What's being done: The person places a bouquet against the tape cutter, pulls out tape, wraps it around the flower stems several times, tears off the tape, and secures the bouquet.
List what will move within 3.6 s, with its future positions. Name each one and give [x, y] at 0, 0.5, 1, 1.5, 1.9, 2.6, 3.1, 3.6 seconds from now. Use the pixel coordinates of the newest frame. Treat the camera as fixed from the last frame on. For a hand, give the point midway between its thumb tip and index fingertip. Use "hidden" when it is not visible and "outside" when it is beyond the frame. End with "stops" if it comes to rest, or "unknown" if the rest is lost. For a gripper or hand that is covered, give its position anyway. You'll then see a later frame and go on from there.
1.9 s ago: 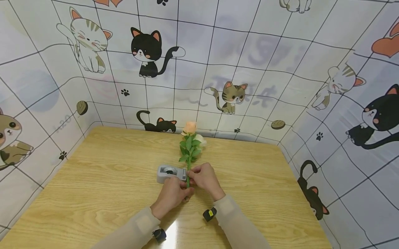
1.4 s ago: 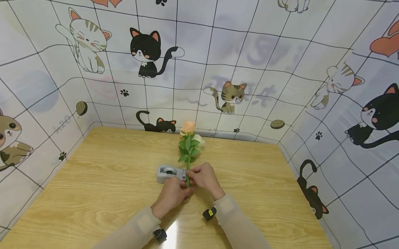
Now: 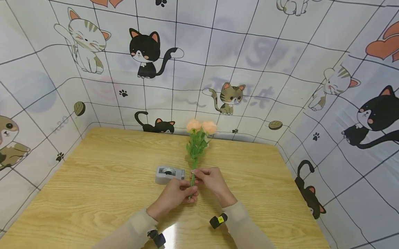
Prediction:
bouquet of peach and white roses: [196, 150] [200, 146] [200, 144] [200, 143] [203, 146] [201, 149] [213, 151] [235, 152]
left hand: [200, 191] [199, 191] [201, 188] [199, 190] [200, 188] [200, 191] [191, 185] [174, 174]
right hand: [195, 172] [195, 172] [195, 172] [193, 174] [195, 173] [194, 178] [211, 178] [236, 180]

